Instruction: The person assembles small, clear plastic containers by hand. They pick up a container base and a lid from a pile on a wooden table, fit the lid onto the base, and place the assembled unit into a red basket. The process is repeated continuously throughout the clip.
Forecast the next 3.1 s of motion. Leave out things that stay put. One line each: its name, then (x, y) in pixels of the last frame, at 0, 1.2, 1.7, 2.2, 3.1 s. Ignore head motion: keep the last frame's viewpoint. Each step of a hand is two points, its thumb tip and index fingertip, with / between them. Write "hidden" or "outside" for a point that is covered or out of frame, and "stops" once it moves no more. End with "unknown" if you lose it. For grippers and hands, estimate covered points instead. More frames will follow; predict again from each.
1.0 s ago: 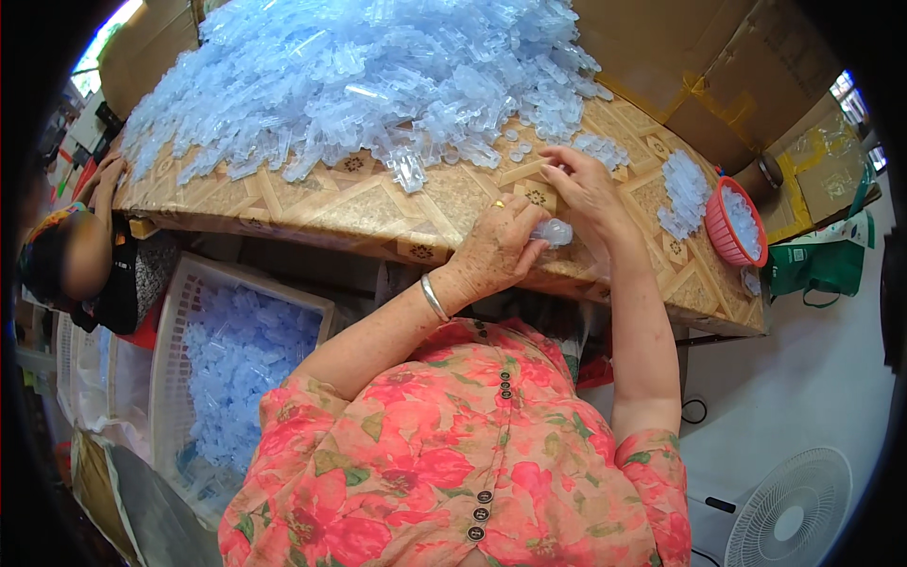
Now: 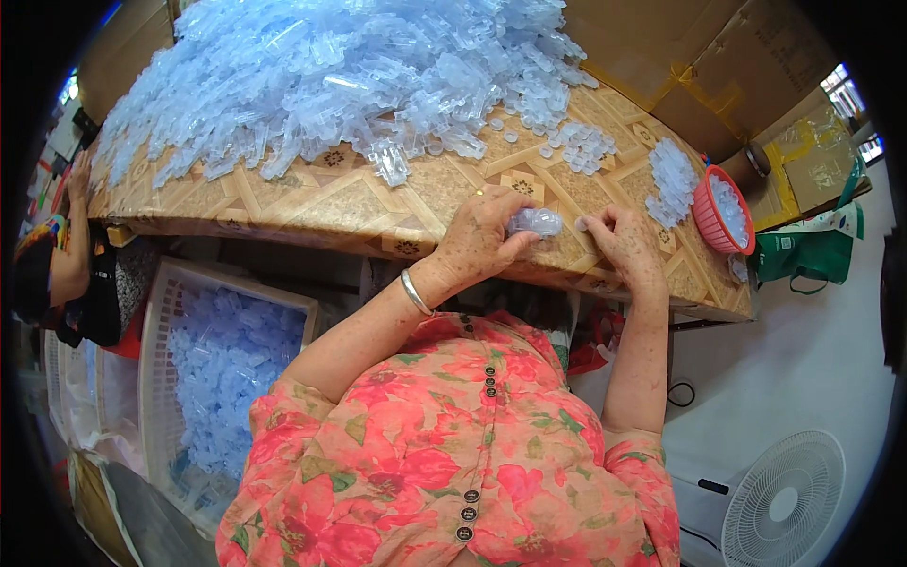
clear bluish plastic container base: (536, 223) (539, 220) (547, 227) (545, 222) (280, 265)
small round clear plastic lid: (581, 224) (550, 213) hidden hidden hidden
left hand: (531, 237)/(532, 206) (534, 233)/(535, 207) (538, 236)/(542, 211) (533, 231)/(537, 207) (282, 276)/(271, 240)
right hand: (588, 222)/(596, 222) (543, 216)/(549, 212) (547, 218)/(554, 217) (537, 213)/(549, 217) (549, 194)/(546, 202)

